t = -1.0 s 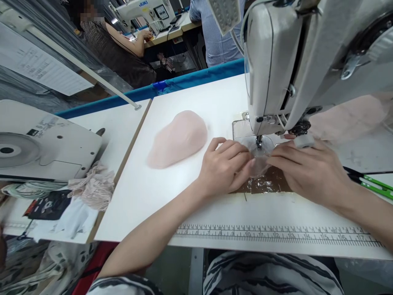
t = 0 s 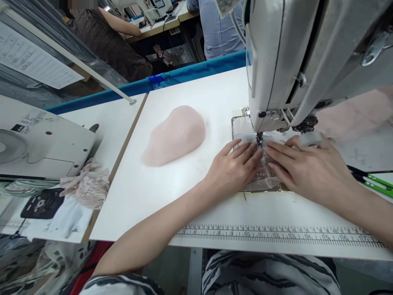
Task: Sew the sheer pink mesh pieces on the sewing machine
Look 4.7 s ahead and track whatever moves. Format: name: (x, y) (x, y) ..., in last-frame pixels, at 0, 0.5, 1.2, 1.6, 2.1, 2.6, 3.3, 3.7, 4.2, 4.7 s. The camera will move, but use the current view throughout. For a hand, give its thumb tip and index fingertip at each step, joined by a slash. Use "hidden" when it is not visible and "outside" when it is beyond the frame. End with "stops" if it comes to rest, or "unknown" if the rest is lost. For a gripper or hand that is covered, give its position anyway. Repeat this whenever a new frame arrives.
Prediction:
sheer pink mesh piece: (262, 161) (263, 160) (262, 163) (264, 165) (264, 164) (263, 161) (261, 158) (260, 152) (259, 150) (259, 146)
left hand: (262, 167)/(263, 152) (263, 167)/(263, 153) (271, 198)/(265, 161) (266, 182)/(264, 161) (256, 178)/(261, 163) (257, 171)/(261, 158) (254, 167)/(260, 155) (252, 165)/(258, 153) (260, 174)/(258, 160) (260, 168)/(256, 151)
right hand: (274, 161)/(267, 148) (273, 160)/(266, 148) (277, 164)/(267, 162) (276, 172)/(268, 165) (281, 170)/(268, 174) (280, 166)/(269, 166) (276, 164)/(267, 163) (276, 162)/(264, 160) (274, 165)/(265, 161) (270, 161)/(263, 156)

